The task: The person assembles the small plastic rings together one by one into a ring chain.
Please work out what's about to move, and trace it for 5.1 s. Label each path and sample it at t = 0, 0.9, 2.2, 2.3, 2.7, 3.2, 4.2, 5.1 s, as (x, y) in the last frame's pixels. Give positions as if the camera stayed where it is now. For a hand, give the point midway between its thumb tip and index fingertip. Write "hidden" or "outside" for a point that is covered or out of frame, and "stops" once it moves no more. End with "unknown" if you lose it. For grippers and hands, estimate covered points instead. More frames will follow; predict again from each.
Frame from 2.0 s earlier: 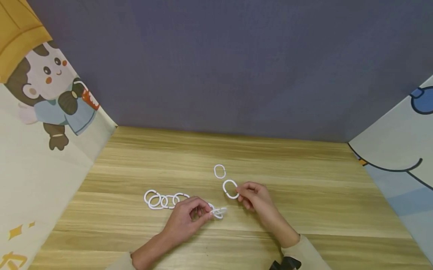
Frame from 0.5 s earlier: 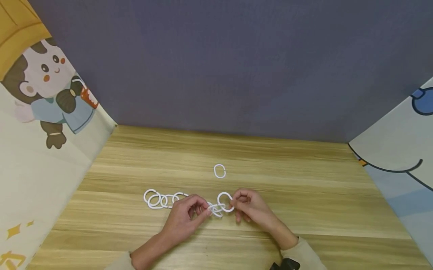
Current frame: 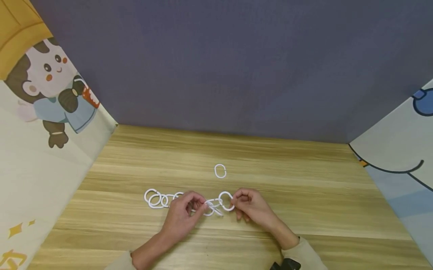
white plastic ring chain: (181, 199) (187, 200) stops
white plastic ring: (227, 201) (231, 206) (228, 217) (228, 217) (225, 214) (221, 207) stops
white plastic ring: (221, 171) (221, 171) (221, 171) (221, 171) (221, 171) (221, 171) (232, 179) (242, 187)
left hand: (208, 207) (207, 208) (220, 220) (220, 220) (217, 216) (214, 212) stops
right hand: (233, 205) (235, 207) (232, 217) (232, 218) (233, 208) (233, 185) (232, 188) (243, 197)

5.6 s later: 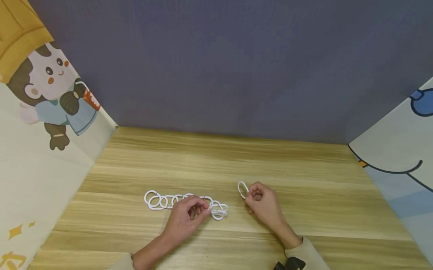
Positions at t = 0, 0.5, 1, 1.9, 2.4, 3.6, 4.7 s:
white plastic ring chain: (186, 199) (186, 199) (185, 199) (187, 199) (189, 199) (201, 203) (214, 197)
white plastic ring: (219, 208) (218, 208) (217, 208) (218, 207) (219, 208) (237, 207) (265, 197)
white plastic ring: (244, 191) (235, 193) (227, 197) (228, 203) (235, 207) (252, 205) (279, 193)
left hand: (211, 212) (212, 213) (212, 213) (212, 213) (212, 212) (148, 186) (144, 181)
right hand: (250, 199) (243, 203) (235, 207) (237, 209) (242, 205) (260, 200) (287, 190)

